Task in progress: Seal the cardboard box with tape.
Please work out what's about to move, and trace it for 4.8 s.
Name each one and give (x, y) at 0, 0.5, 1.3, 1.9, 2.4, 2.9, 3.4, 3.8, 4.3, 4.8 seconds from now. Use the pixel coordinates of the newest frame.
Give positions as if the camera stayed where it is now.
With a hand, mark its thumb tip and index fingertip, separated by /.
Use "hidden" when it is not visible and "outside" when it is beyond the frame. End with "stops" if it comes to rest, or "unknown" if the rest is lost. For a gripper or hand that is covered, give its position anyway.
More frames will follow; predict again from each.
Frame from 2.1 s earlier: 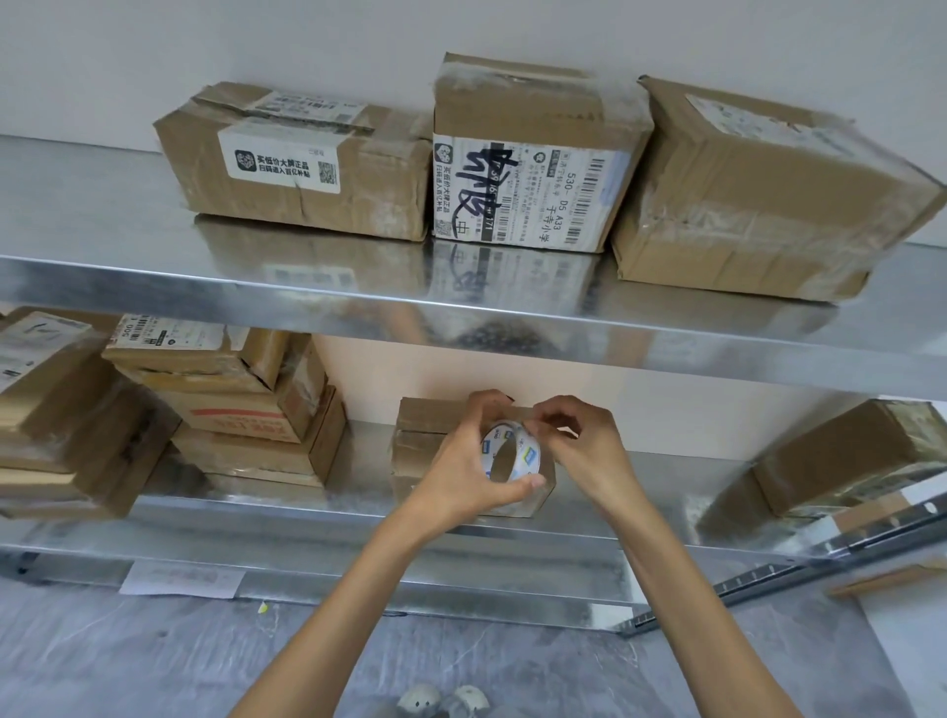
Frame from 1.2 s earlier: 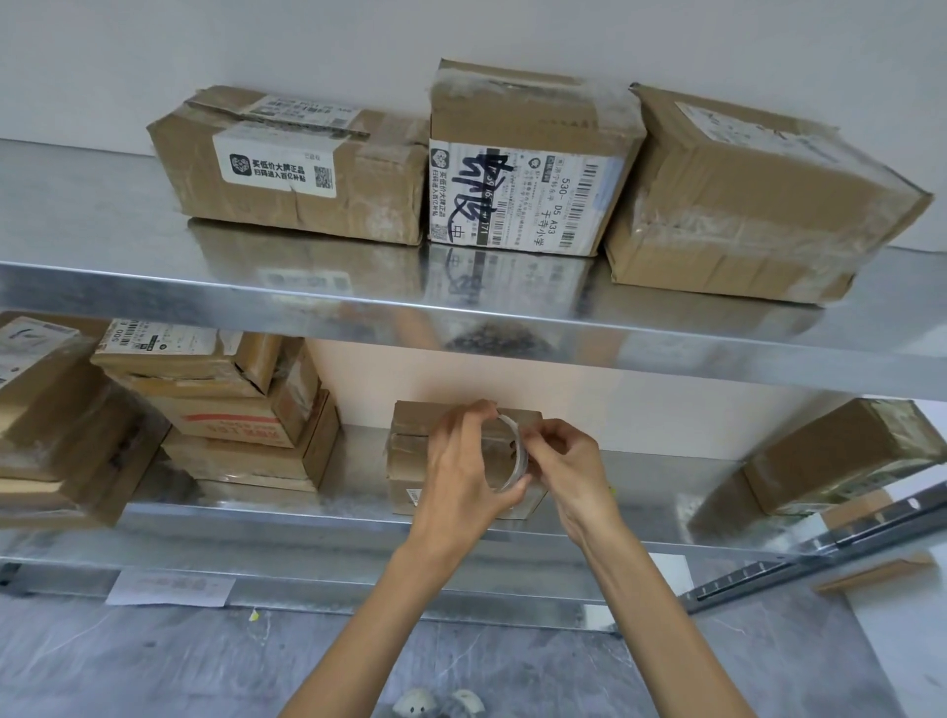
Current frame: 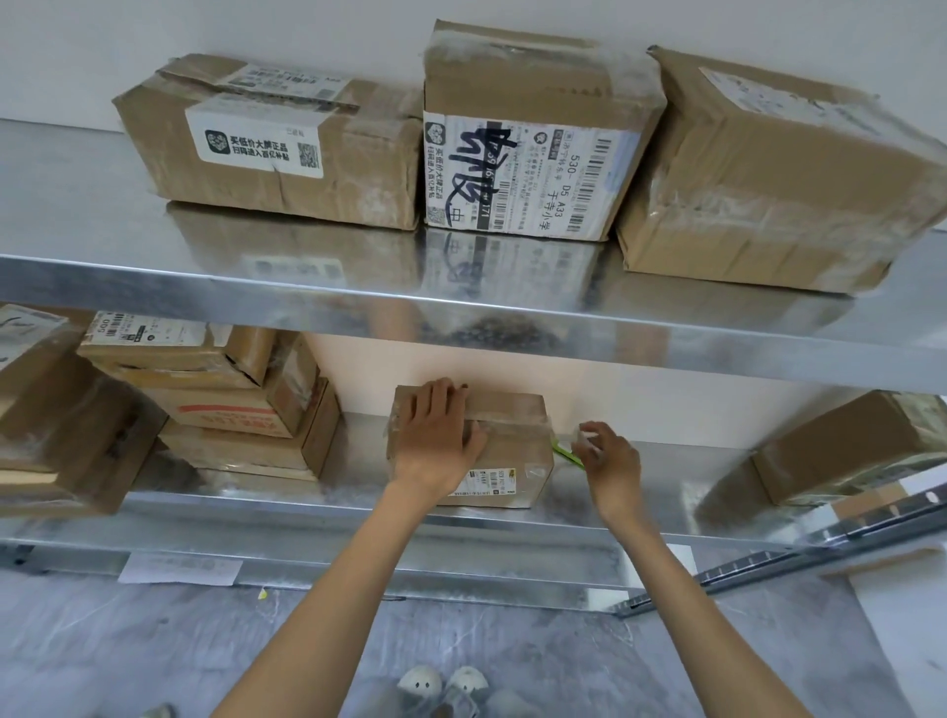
larger cardboard box with white label: (472, 444) (472, 444) (466, 449) (454, 471) (460, 488) (466, 449) (465, 447) (466, 465) stops
left hand: (478, 420)/(457, 398) (473, 411)/(457, 399) (474, 450)/(452, 409) (474, 536)/(478, 439) (471, 569)/(475, 458) (497, 474)/(465, 372) (479, 502)/(454, 408) (480, 522)/(469, 438) (459, 513)/(472, 421) (412, 444)/(386, 439)
right hand: (579, 446)/(579, 435) (561, 452)/(577, 427) (492, 516)/(521, 413) (487, 535)/(517, 499) (494, 465)/(512, 435) (514, 505)/(531, 453) (526, 478)/(523, 393) (510, 565)/(530, 457) (508, 501)/(516, 464) (542, 456)/(536, 459)

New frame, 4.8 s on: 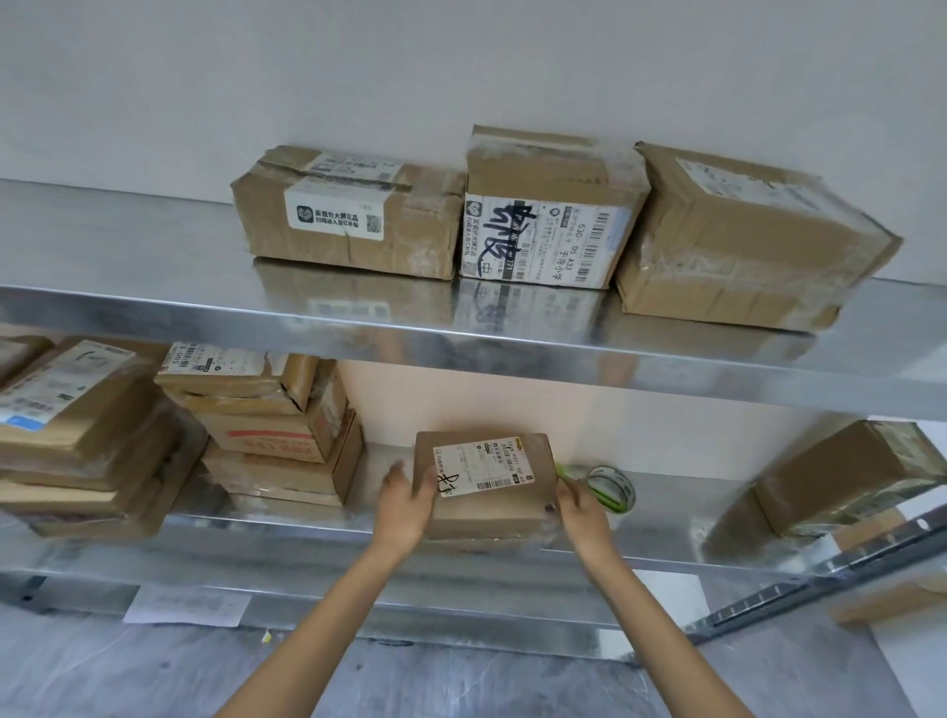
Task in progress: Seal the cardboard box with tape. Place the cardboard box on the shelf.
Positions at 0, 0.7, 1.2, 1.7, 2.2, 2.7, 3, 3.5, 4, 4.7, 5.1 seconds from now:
larger cardboard box with white label: (485, 484) (504, 477) (607, 584) outside (295, 89) (312, 95) (313, 102) (312, 117) stops
left hand: (434, 469)/(409, 466) (421, 447)/(402, 440) (393, 612)/(350, 471) outside outside (153, 68)/(175, 34) (167, 77)/(164, 35) (69, 57)/(46, 2) (40, 303)/(46, 250) (193, 398)/(172, 357) (184, 401)/(175, 342)
right hand: (554, 482)/(548, 485) (619, 466)/(609, 444) (909, 563)/(867, 443) outside (430, 33)/outside (457, 75)/(467, 17) (453, 90)/(471, 18) (459, 96)/(502, 0) (482, 307)/(465, 253) (341, 443)/(337, 415) (293, 425)/(294, 379)

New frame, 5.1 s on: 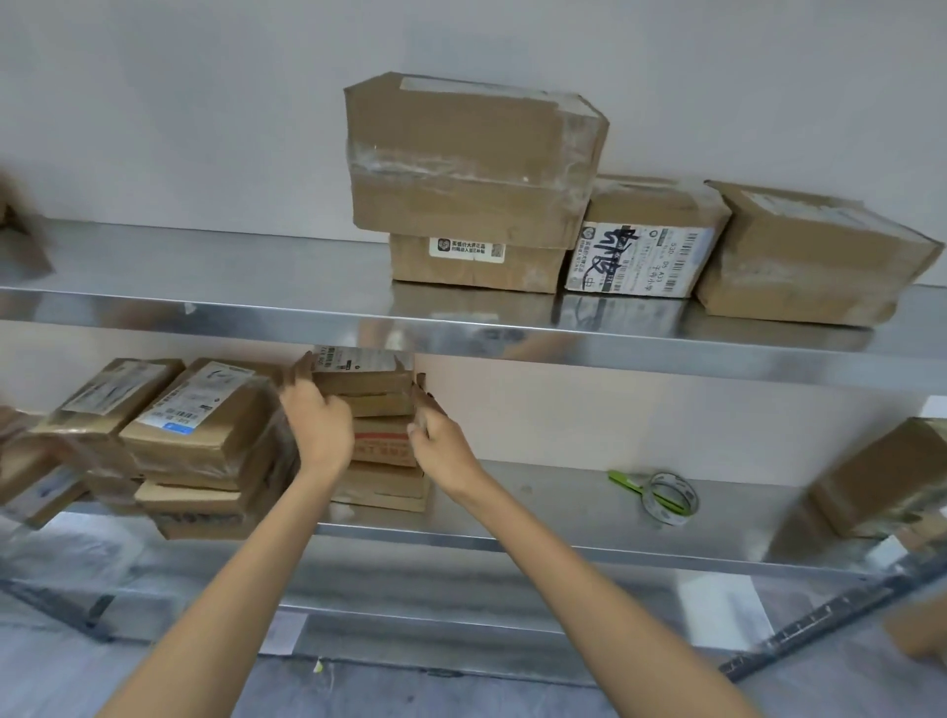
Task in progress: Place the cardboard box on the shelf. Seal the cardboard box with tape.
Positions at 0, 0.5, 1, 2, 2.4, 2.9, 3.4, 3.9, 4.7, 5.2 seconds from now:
roll of clear tape: (670, 497) (670, 497) (670, 497) (670, 497) (670, 497) (670, 493) (679, 491) (613, 454) (614, 470) (630, 512)
small flat cardboard box with white label: (363, 379) (481, 394) (562, 497) (567, 491) (562, 500) (566, 499) (576, 496) (569, 501) stops
left hand: (319, 404)/(311, 355) (420, 403)/(441, 364) (518, 504)/(521, 481) (536, 489)/(530, 482) (519, 531)/(526, 525) (534, 499)/(535, 467) (551, 476)/(561, 445) (605, 448)/(615, 436) (591, 417)/(604, 421) (613, 420)/(615, 426)
right hand: (411, 423)/(407, 385) (545, 438)/(537, 395) (609, 520)/(606, 513) (612, 491)/(613, 493) (610, 526)/(611, 512) (666, 521)/(667, 498) (683, 505)/(683, 512) (616, 459)/(621, 462) (612, 441)/(611, 480) (629, 472)/(621, 509)

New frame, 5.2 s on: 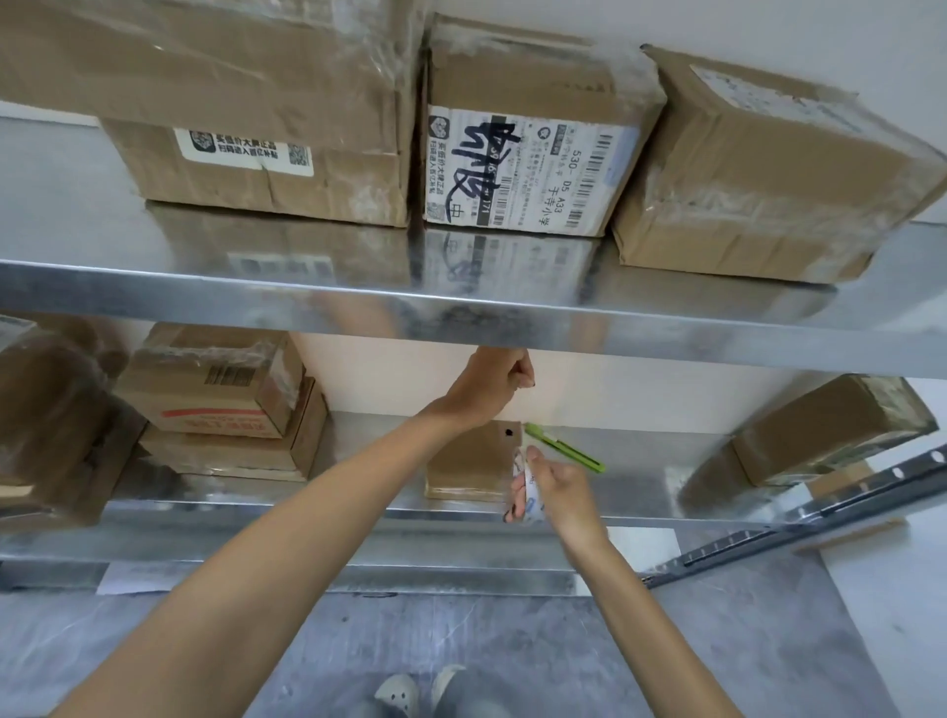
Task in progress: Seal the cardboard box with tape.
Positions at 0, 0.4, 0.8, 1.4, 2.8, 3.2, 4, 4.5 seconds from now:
roll of clear tape: (530, 486) (517, 504) (513, 515) (510, 517) (520, 517) (522, 519) (507, 487) (505, 517)
left hand: (520, 377)/(522, 385) (508, 399)/(510, 406) (506, 404)/(510, 411) (499, 412)/(507, 421) (503, 405)/(505, 417) (512, 469)/(499, 413) (478, 416)/(479, 423) (477, 414)/(484, 414)
right hand: (529, 445)/(513, 490) (519, 464)/(498, 513) (509, 478)/(494, 526) (503, 480)/(492, 525) (512, 478)/(506, 518) (511, 475)/(507, 519) (516, 451)/(495, 491) (511, 483)/(495, 523)

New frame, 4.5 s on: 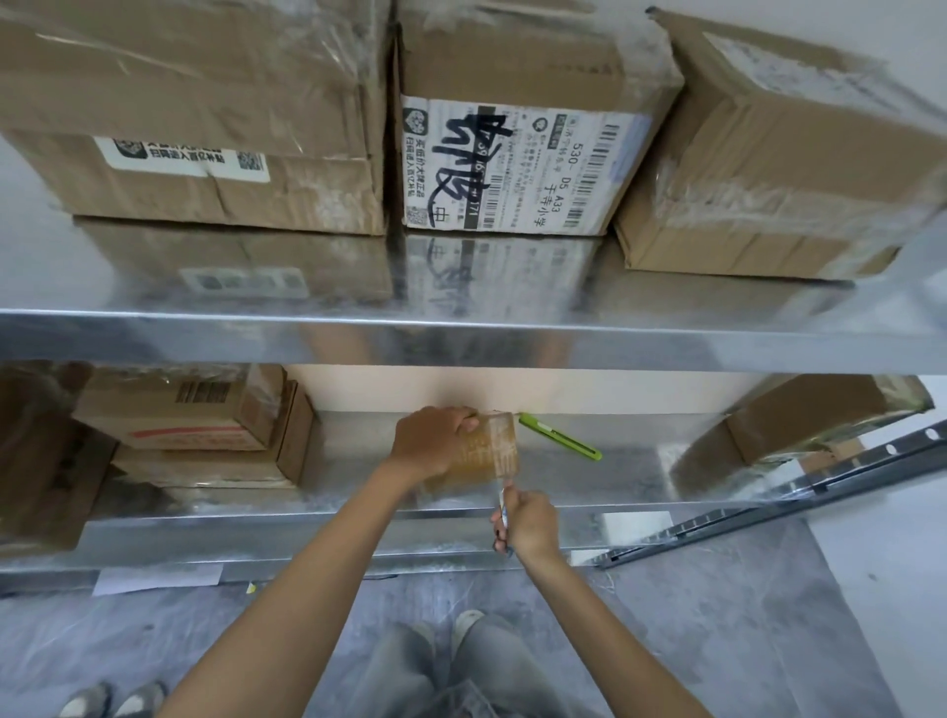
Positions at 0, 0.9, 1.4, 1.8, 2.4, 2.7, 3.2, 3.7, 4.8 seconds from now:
roll of clear tape: (505, 518) (505, 528) (510, 526) (512, 522) (524, 526) (520, 539) (513, 539) (513, 538) (522, 514)
small flat cardboard box with white label: (466, 449) (464, 457) (465, 457) (467, 459) (473, 463) (473, 463) (467, 466) stops
left hand: (471, 412)/(477, 410) (516, 448)/(511, 415) (495, 412)/(504, 420) (469, 488)/(479, 422) (484, 443)/(484, 423) (483, 440)/(484, 429) (476, 439)/(486, 430) (513, 441)/(505, 430) (484, 451)/(481, 425)
right hand: (508, 481)/(494, 523) (505, 482)/(494, 530) (508, 478)/(499, 530) (506, 475)/(495, 523) (533, 485)/(516, 538) (518, 491)/(509, 551) (505, 488)/(498, 543) (506, 489)/(499, 545) (524, 480)/(514, 540)

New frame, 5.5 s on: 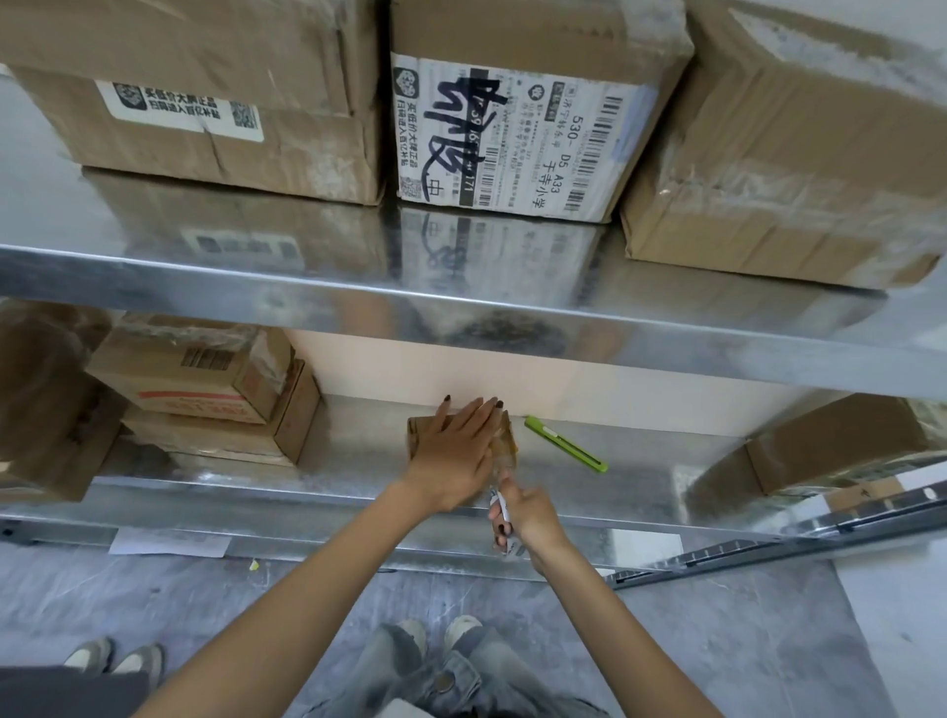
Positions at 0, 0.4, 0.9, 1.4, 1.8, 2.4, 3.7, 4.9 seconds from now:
roll of clear tape: (507, 521) (498, 520) (498, 538) (503, 545) (499, 542) (492, 528) (491, 548) (490, 547)
green utility knife: (565, 444) (565, 444) (565, 444) (565, 444) (565, 444) (554, 437) (563, 413) (503, 443)
left hand: (490, 442)/(499, 403) (494, 445)/(498, 401) (500, 445)/(491, 399) (507, 513)/(500, 496) (512, 512)/(514, 501) (512, 501)/(513, 496) (505, 500)/(512, 502) (505, 496)/(512, 501)
right hand: (501, 467)/(490, 519) (495, 488)/(481, 534) (496, 494)/(488, 546) (513, 505)/(487, 543) (525, 479)/(485, 529) (557, 438)/(564, 427) (563, 401)/(559, 403) (498, 460)/(487, 430)

